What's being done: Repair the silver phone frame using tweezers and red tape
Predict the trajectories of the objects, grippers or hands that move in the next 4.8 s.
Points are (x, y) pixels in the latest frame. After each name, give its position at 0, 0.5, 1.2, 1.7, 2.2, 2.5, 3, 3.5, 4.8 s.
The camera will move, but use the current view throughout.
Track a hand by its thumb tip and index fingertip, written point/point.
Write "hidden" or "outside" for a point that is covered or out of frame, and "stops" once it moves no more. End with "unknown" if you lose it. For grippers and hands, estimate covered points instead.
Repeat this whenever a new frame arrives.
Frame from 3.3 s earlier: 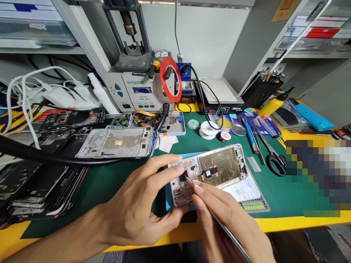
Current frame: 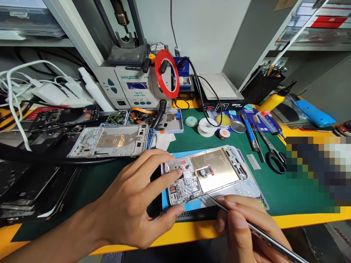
silver phone frame: (205, 175) (205, 175) (208, 178) (211, 178) (207, 178) stops
metal tweezers: (254, 229) (254, 230) (245, 238) (240, 239) (249, 237) (247, 239) (244, 235) (243, 235) (246, 237)
left hand: (174, 199)/(183, 178) (175, 197)/(181, 178) (175, 198)/(184, 183) (175, 198)/(183, 194) (175, 200)/(186, 179) (175, 201)/(187, 177) (175, 200)/(185, 168) (175, 200)/(185, 169) (174, 200)/(184, 165)
right hand: (235, 211)/(228, 208) (233, 211)/(223, 209) (227, 222)/(220, 217) (221, 219)/(215, 216) (224, 223)/(227, 214) (220, 221)/(224, 211) (218, 216)/(216, 205) (213, 215)/(217, 199) (211, 212)/(214, 201)

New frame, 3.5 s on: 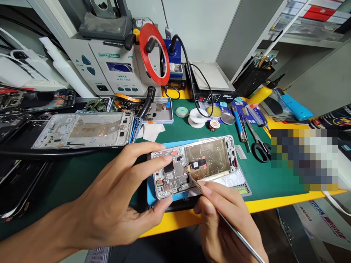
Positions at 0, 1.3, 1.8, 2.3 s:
metal tweezers: (227, 221) (229, 223) (230, 226) (232, 229)

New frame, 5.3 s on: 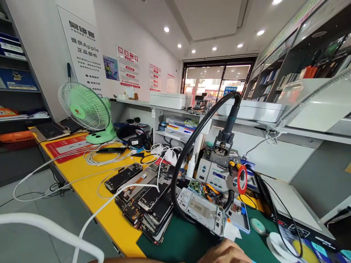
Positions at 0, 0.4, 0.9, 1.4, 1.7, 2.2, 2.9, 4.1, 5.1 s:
left hand: outside (161, 196)/(168, 172) (146, 163)/(149, 145) unknown
right hand: (208, 237)/(211, 208) (171, 229)/(175, 209) (151, 210)/(153, 194) (142, 191)/(143, 175) (149, 195)/(153, 174) (158, 202)/(163, 181) (155, 215)/(160, 192) (172, 221)/(180, 197) (221, 223)/(217, 215)

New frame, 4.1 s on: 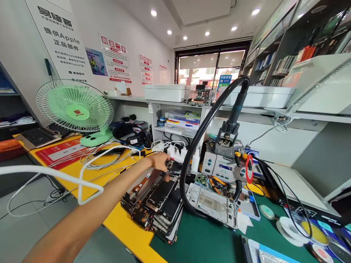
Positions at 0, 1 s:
left hand: (171, 165)/(171, 160) (182, 197)/(194, 188)
right hand: (195, 234)/(202, 205) (235, 216)/(229, 208)

